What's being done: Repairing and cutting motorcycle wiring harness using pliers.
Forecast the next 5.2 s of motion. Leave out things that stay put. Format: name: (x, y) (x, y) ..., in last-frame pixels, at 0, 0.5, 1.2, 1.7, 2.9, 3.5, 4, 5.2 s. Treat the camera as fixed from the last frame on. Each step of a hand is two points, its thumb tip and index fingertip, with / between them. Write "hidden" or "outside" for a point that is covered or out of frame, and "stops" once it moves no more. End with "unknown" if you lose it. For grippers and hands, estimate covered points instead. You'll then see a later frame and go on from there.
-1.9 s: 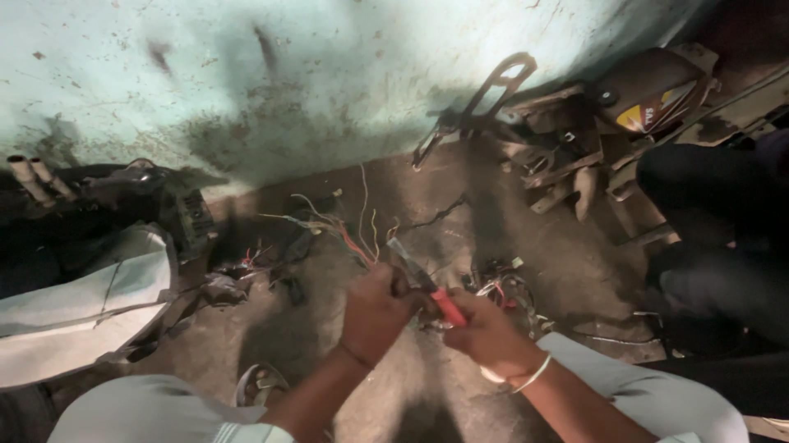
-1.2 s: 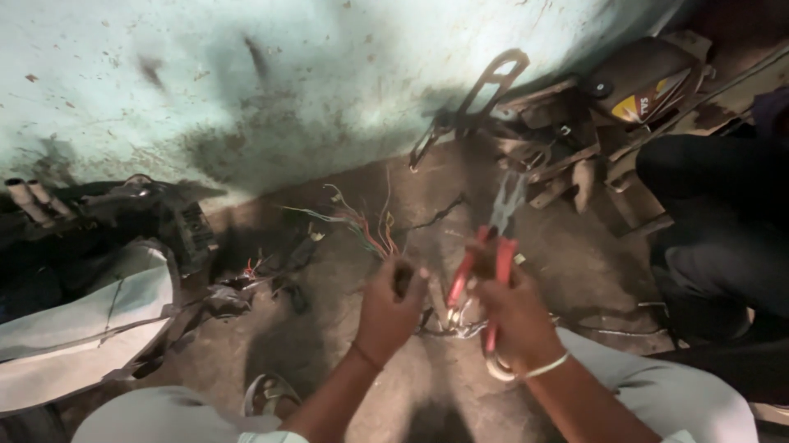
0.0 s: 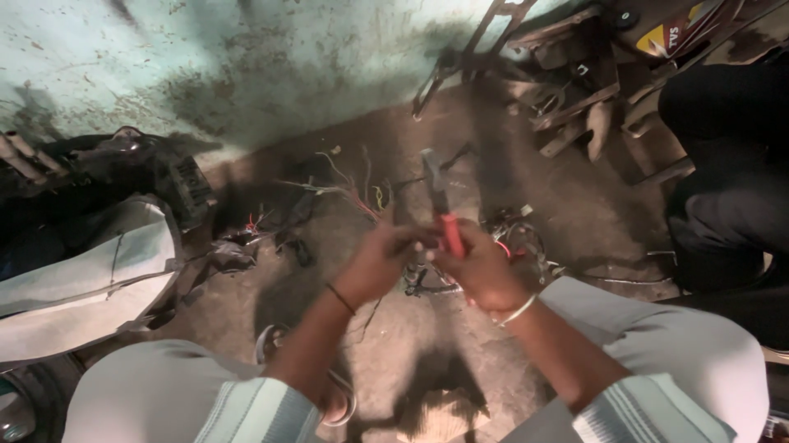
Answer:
red-handled pliers: (448, 221) (444, 224) (452, 219) (452, 224) (437, 233) (462, 207) (449, 222) (436, 247)
multicolored motorcycle wiring harness: (385, 228) (386, 235) (385, 233) (386, 239) (379, 222) (375, 225) (372, 263) (370, 249)
left hand: (422, 253)/(434, 247) (419, 253)/(426, 238) (403, 240)/(390, 216) (366, 208)/(354, 204) (389, 215)/(397, 196) (403, 215)/(411, 205) (420, 252)/(426, 250) (399, 250)/(406, 251)
right hand: (431, 255)/(430, 229) (423, 252)/(429, 232) (429, 245)/(434, 238) (430, 248)/(430, 241) (426, 269)/(422, 256) (471, 246)/(459, 205) (460, 250)/(450, 209) (453, 278)/(434, 244)

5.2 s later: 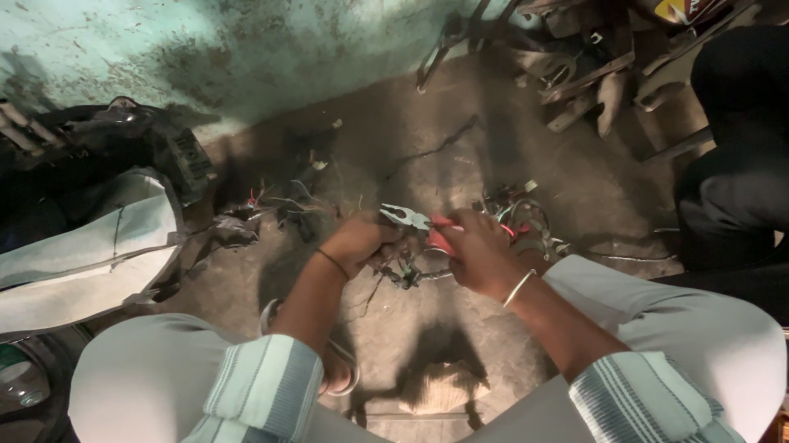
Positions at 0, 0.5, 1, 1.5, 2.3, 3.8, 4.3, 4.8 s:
red-handled pliers: (438, 229) (419, 234) (431, 225) (427, 222) (468, 198) (421, 240) (422, 233) (428, 230)
multicolored motorcycle wiring harness: (370, 231) (372, 223) (364, 224) (363, 224) (374, 215) (376, 224) (376, 220) (374, 217)
left hand: (399, 233)/(407, 233) (393, 223)/(397, 229) (396, 226)/(405, 235) (418, 241)/(401, 216) (403, 209)/(405, 201) (384, 218)/(399, 209) (382, 210)/(370, 172) (415, 235)/(399, 218)
right hand: (454, 261)/(435, 226) (434, 271)/(422, 250) (454, 255)/(430, 226) (440, 252)/(433, 238) (446, 221)/(440, 200) (426, 259)/(423, 238) (423, 260)/(423, 234) (434, 266)/(434, 258)

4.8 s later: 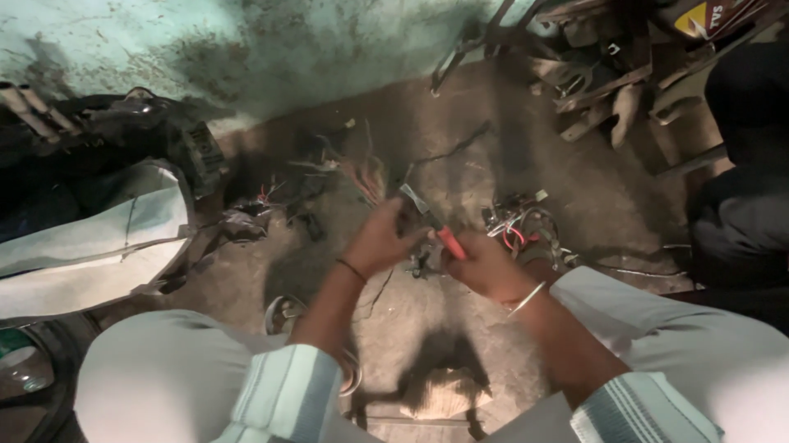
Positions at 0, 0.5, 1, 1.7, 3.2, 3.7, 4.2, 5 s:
red-handled pliers: (441, 230) (439, 225) (468, 218) (450, 226) (443, 233) (490, 207) stops
multicolored motorcycle wiring harness: (388, 214) (382, 208) (376, 210) (387, 206) (388, 218) (405, 210) (416, 216) (412, 216)
left hand: (429, 234)/(413, 216) (427, 223)/(406, 215) (422, 209)/(399, 216) (398, 198)/(403, 196) (422, 201)/(398, 213) (434, 213)/(434, 205) (452, 224)/(460, 209) (450, 224)/(458, 207)
right hand: (446, 266)/(446, 258) (445, 269)/(441, 264) (448, 252)/(443, 238) (446, 259)/(448, 228) (427, 264)/(419, 243) (462, 219)/(460, 204) (471, 212)/(469, 207) (466, 215)/(466, 212)

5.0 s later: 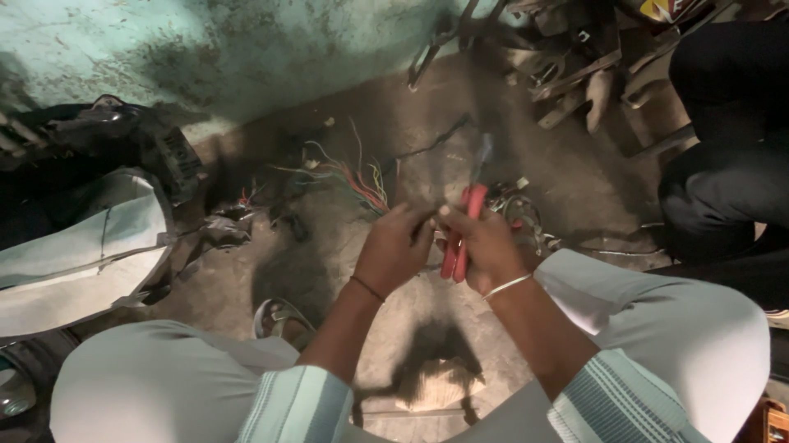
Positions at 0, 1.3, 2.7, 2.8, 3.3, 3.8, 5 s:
red-handled pliers: (470, 206) (449, 220) (465, 208) (465, 208) (445, 205) (702, 123) hidden
multicolored motorcycle wiring harness: (392, 217) (385, 225) (410, 209) (411, 208) (402, 214) (394, 230) (395, 234)
left hand: (430, 223)/(436, 205) (425, 233)/(363, 172) (430, 259)/(424, 204) (429, 259)/(424, 204) (416, 227)/(423, 209) (430, 238)/(432, 224) (434, 243)/(439, 230)
right hand: (445, 212)/(446, 209) (426, 238)/(423, 231) (435, 215)/(437, 216) (437, 216)/(439, 217) (421, 227)/(428, 220) (505, 182)/(512, 166) (543, 219)/(545, 198)

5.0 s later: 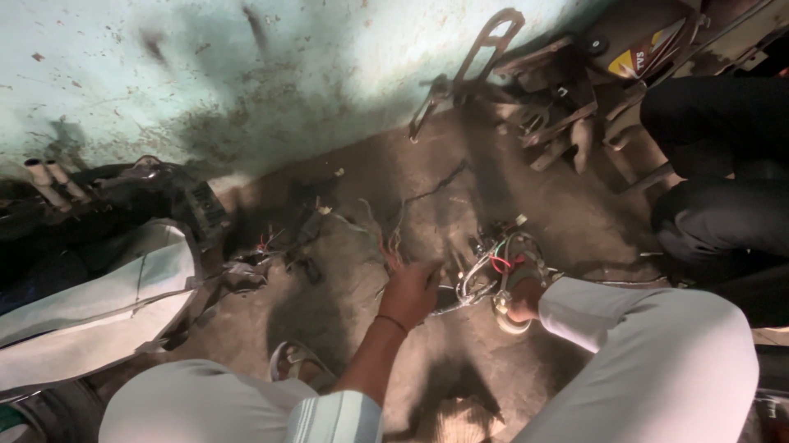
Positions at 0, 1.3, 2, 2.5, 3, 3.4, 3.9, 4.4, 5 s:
red-handled pliers: hidden (469, 252) (442, 268) (449, 270) (443, 269) (475, 256) (468, 252) (470, 235) (465, 227)
multicolored motorcycle wiring harness: (401, 268) (373, 272) (379, 275) (384, 275) (386, 267) (383, 269) (390, 264) (397, 265) (409, 252)
left hand: (437, 275)/(441, 263) (397, 261)/(393, 252) (410, 267)/(419, 274) (417, 277)/(416, 287) (433, 272)/(415, 265) (423, 255)/(406, 262) (416, 255)/(423, 250) (431, 265)/(432, 258) (405, 249)/(389, 233)
right hand: (535, 248)/(536, 230) (466, 281)/(458, 257) (464, 296)/(442, 264) (472, 295)/(446, 270) (456, 299)/(441, 285) (464, 283)/(452, 265) (455, 285)/(450, 272) (447, 249)/(446, 248) (450, 244)/(446, 243)

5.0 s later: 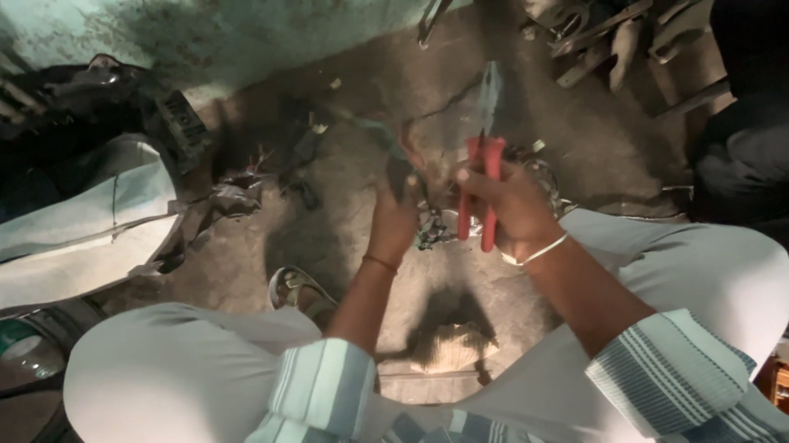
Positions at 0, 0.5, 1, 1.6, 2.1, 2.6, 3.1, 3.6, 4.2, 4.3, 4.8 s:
red-handled pliers: (485, 154) (526, 176) (505, 151) (448, 191) (471, 179) (438, 205) (438, 200) (449, 170) (454, 175) (436, 178) (438, 167)
multicolored motorcycle wiring harness: (417, 182) (403, 196) (407, 200) (404, 196) (405, 195) (391, 192) (380, 189) (397, 192) (385, 199) (390, 201) (404, 198)
left hand: (412, 179)/(395, 160) (418, 191)/(419, 194) (429, 210)/(416, 210) (422, 209)/(423, 198) (424, 213)/(427, 211) (402, 194)/(403, 191) (382, 182)/(353, 153) (417, 192)/(377, 151) (387, 188)/(358, 175) (391, 188)/(342, 181) (422, 205)/(428, 187)
right hand: (465, 174)/(460, 172) (502, 176)/(508, 174) (474, 171)/(491, 153) (437, 221)/(446, 192) (448, 197)/(461, 166) (436, 235)/(449, 205) (421, 223)/(428, 208) (434, 190)/(445, 176) (433, 187)/(436, 190) (427, 203)/(427, 198) (431, 195)/(430, 192)

